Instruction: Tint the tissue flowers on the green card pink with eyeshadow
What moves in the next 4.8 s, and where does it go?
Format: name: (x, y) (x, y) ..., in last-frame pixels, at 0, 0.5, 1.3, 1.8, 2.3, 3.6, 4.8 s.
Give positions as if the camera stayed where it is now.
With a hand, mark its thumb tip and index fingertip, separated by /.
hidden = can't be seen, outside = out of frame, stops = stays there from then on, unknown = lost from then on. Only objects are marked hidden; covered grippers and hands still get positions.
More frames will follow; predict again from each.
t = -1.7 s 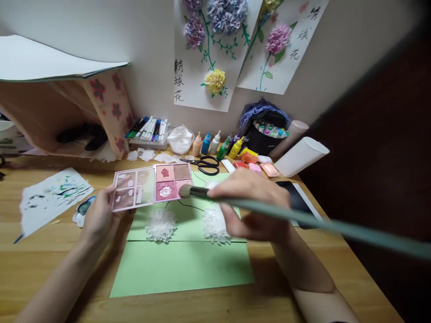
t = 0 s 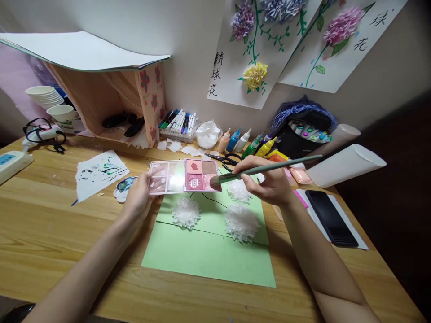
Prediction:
pink eyeshadow palette: (185, 177) (184, 176) (155, 159) (143, 155) (143, 155) (160, 163) (175, 172)
green-handled makeup brush: (263, 169) (241, 160) (238, 147) (217, 151) (216, 153) (237, 146) (220, 163)
left hand: (152, 176)/(163, 166) (153, 177)/(165, 168) (122, 168)/(132, 156) (109, 166)/(118, 153) (108, 165)/(116, 151) (125, 170)/(136, 160) (141, 173)/(147, 171)
right hand: (241, 176)/(235, 175) (238, 152)/(238, 161) (230, 147)/(227, 150) (208, 154)/(209, 158) (206, 157)/(207, 161) (224, 148)/(217, 145) (206, 169)/(202, 169)

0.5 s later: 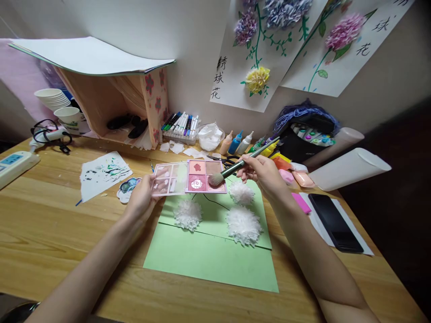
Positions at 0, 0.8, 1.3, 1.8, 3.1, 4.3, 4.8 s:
pink eyeshadow palette: (187, 178) (158, 160) (146, 156) (147, 157) (163, 165) (177, 174) (177, 173)
green-handled makeup brush: (244, 162) (240, 150) (220, 153) (218, 155) (240, 149) (223, 165) (217, 154)
left hand: (156, 179)/(167, 169) (126, 169)/(136, 157) (113, 166)/(122, 154) (113, 166)/(121, 152) (128, 170)/(139, 161) (144, 174)/(150, 173) (144, 174)/(153, 168)
right hand: (241, 155)/(241, 164) (233, 150)/(229, 152) (210, 156)/(211, 160) (209, 159)/(209, 163) (227, 151)/(220, 148) (209, 171)/(204, 171) (217, 148)/(215, 156)

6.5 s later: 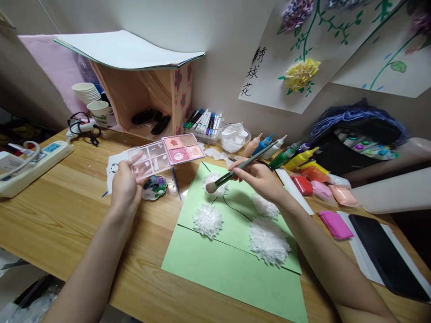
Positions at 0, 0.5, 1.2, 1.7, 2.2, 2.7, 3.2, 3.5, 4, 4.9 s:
pink eyeshadow palette: (166, 155) (175, 160) (176, 160) (178, 160) (198, 171) (201, 174) (198, 172) (169, 157) stops
green-handled makeup brush: (241, 166) (252, 159) (255, 157) (265, 160) (255, 176) (263, 176) (273, 165) (257, 158) (250, 165) (254, 156)
left hand: (131, 162)/(143, 152) (141, 165)/(151, 155) (143, 166)/(154, 155) (145, 167)/(155, 157) (162, 168)/(173, 162) (166, 171)/(176, 164) (163, 170)/(173, 163) (139, 165)/(147, 154) (136, 161)/(144, 151) (140, 164)/(148, 153)
right hand: (234, 169)/(230, 170) (241, 163)/(239, 166) (245, 163)/(242, 163) (250, 167)/(245, 166) (237, 181)/(230, 175) (244, 177)/(238, 174) (256, 166)/(249, 167) (249, 160)/(245, 162) (244, 171)/(239, 171) (243, 159)/(241, 159)

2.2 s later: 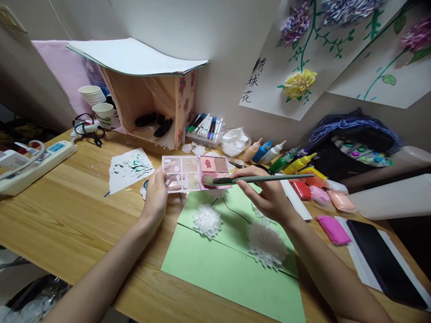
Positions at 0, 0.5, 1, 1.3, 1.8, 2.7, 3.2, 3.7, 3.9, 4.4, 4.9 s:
pink eyeshadow palette: (199, 173) (202, 176) (199, 174) (171, 159) (171, 158) (173, 159) stops
green-handled makeup brush: (255, 179) (263, 179) (272, 168) (257, 162) (249, 168) (254, 160) (252, 163) (240, 176) (245, 177) (242, 188) (248, 172)
left hand: (164, 170)/(175, 164) (168, 173)/(178, 166) (165, 171)/(175, 165) (142, 166)/(150, 156) (139, 162)/(148, 153) (143, 165)/(151, 154) (142, 165)/(152, 156) (142, 167)/(152, 156) (141, 168)/(152, 156) (141, 167)/(152, 156) (142, 162)/(153, 157)
right hand: (238, 183)/(231, 177) (245, 180)/(238, 176) (256, 169)/(249, 171) (249, 164)/(245, 165) (244, 174)/(239, 174) (243, 162)/(241, 163) (245, 166)/(245, 170) (232, 181)/(227, 180) (234, 183)/(230, 181) (233, 194)/(228, 192) (241, 179)/(238, 178)

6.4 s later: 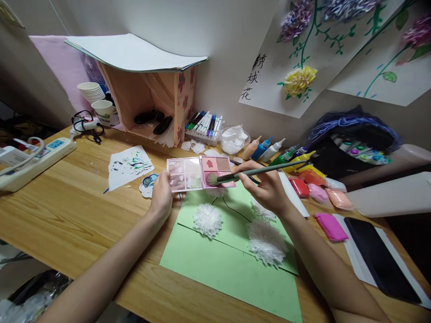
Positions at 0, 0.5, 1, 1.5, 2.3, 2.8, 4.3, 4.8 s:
pink eyeshadow palette: (201, 173) (203, 174) (206, 176) (192, 169) (198, 172) (169, 154) (202, 157) (202, 157)
green-handled makeup brush: (255, 171) (264, 161) (259, 164) (271, 170) (257, 213) (285, 210) (291, 217) (244, 218)
left hand: (170, 172)/(179, 165) (173, 175)/(182, 167) (174, 175)/(184, 167) (163, 172)/(171, 167) (168, 174)/(176, 163) (138, 163)/(148, 151) (189, 178)/(182, 185) (198, 193)/(194, 196)
right hand: (240, 174)/(235, 175) (254, 160)/(247, 164) (245, 165)/(243, 173) (257, 172)/(247, 173) (246, 220)/(236, 216) (268, 213)/(259, 211) (278, 221)/(267, 216) (235, 225)/(224, 220)

